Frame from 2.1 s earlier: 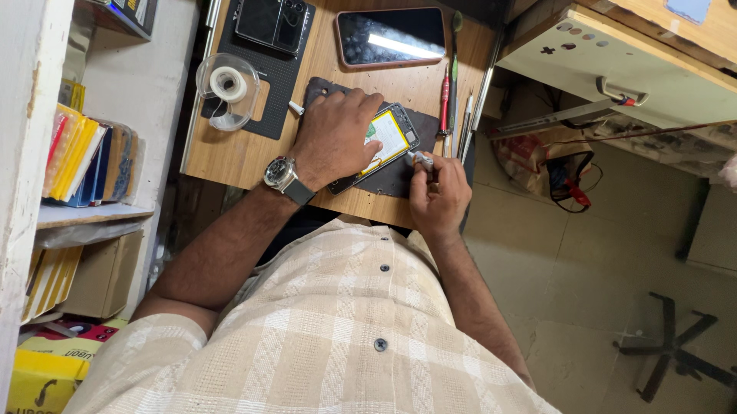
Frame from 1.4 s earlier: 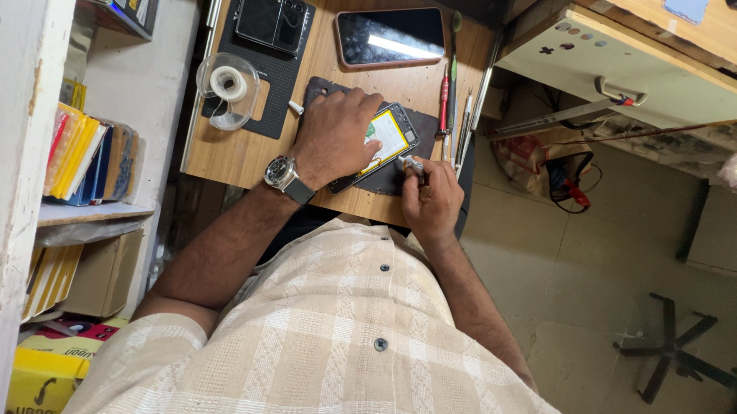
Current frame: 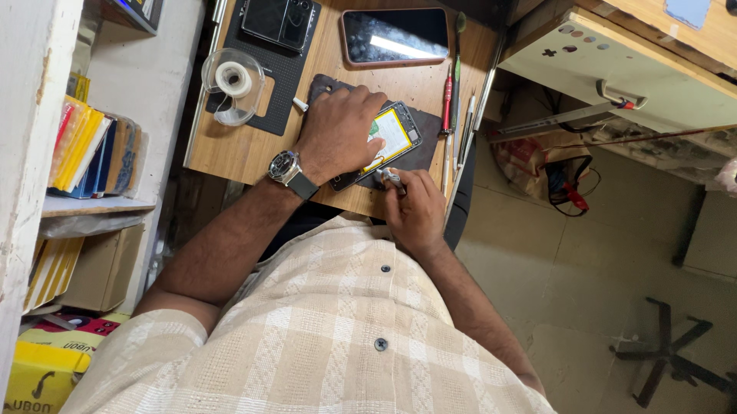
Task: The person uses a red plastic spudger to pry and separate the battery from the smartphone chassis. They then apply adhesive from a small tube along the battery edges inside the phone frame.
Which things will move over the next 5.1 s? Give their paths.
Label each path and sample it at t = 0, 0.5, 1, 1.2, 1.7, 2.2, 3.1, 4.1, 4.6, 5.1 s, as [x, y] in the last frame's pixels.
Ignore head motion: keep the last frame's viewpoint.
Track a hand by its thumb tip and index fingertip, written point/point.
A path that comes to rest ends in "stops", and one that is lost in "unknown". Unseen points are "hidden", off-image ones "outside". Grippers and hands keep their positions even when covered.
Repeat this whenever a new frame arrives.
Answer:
opened smartphone with yellow-edged battery: [375, 145] [375, 145] [375, 145] [375, 145] [375, 145] [375, 145] [375, 145] [390, 140] [390, 124] [391, 127]
small adhesive tube: [391, 178] [384, 181] [376, 184] [373, 185] [367, 189] [360, 193] [415, 162] [453, 174] [439, 167] [400, 192]
left hand: [381, 146]/[379, 96] [379, 145]/[379, 97] [378, 144]/[377, 97] [378, 144]/[377, 97] [379, 144]/[377, 97] [380, 145]/[377, 98] [352, 102]/[356, 72] [385, 207]/[411, 148] [393, 189]/[400, 119] [372, 189]/[398, 120]
right hand: [392, 187]/[394, 172] [385, 190]/[387, 174] [379, 193]/[378, 177] [376, 194]/[375, 178] [369, 198]/[369, 183] [364, 203]/[362, 187] [422, 165]/[417, 159] [453, 178]/[456, 167] [437, 176]/[444, 161] [398, 199]/[401, 185]

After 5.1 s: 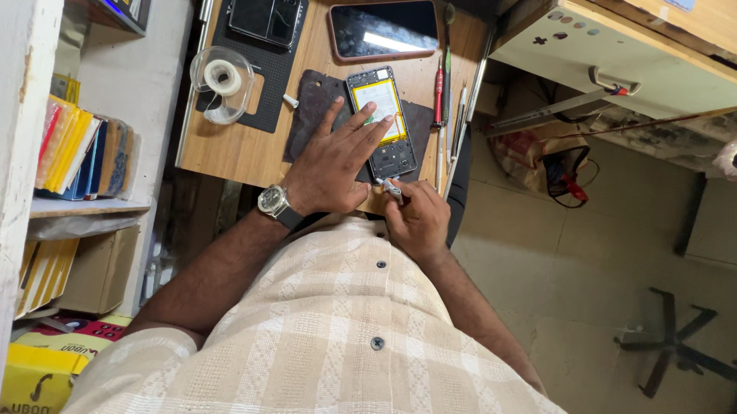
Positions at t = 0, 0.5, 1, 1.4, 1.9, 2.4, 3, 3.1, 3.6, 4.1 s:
small adhesive tube: [393, 189] [390, 189] [395, 190] [398, 187] [407, 185] [411, 184] [421, 182] [422, 182] [428, 178] [434, 175]
left hand: [365, 187]/[387, 117] [357, 184]/[386, 118] [357, 182]/[384, 133] unknown
right hand: [392, 196]/[394, 182] [390, 196]/[392, 184] [394, 196]/[398, 190] [398, 195]/[403, 187] [406, 191]/[410, 186] [411, 190]/[414, 183] [419, 186]/[422, 184] [419, 185]/[424, 184] [425, 183]/[429, 179] [432, 179]/[435, 173]

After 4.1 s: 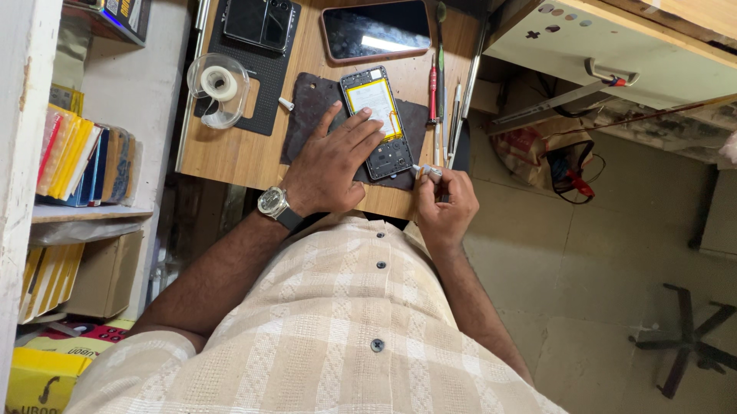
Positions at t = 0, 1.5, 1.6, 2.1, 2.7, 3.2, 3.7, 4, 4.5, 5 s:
small adhesive tube: [431, 173] [431, 161] [428, 160] [420, 170] [417, 172] [420, 171] [421, 174] [410, 178] [420, 129] [430, 103]
small white tube cap: [286, 105] [292, 110] [310, 113] [381, 165] [381, 167] [382, 165] [384, 167] [389, 176] [397, 119] [409, 91]
left hand: [352, 183]/[377, 134] [299, 114]/[296, 103] [316, 122]/[314, 108] [377, 169]/[379, 161] [378, 169]/[380, 163] [376, 167]/[376, 165] [380, 166]/[379, 162] [389, 173]/[386, 169] [402, 131]/[400, 128] [417, 92]/[405, 88]
right hand: [429, 176]/[432, 171] [437, 167]/[441, 142] [428, 169]/[437, 141] [420, 181]/[425, 152] [417, 181]/[422, 154] [414, 181]/[425, 155] [413, 184]/[429, 160] [403, 185]/[415, 178] [410, 144]/[429, 125] [421, 114]/[445, 97]

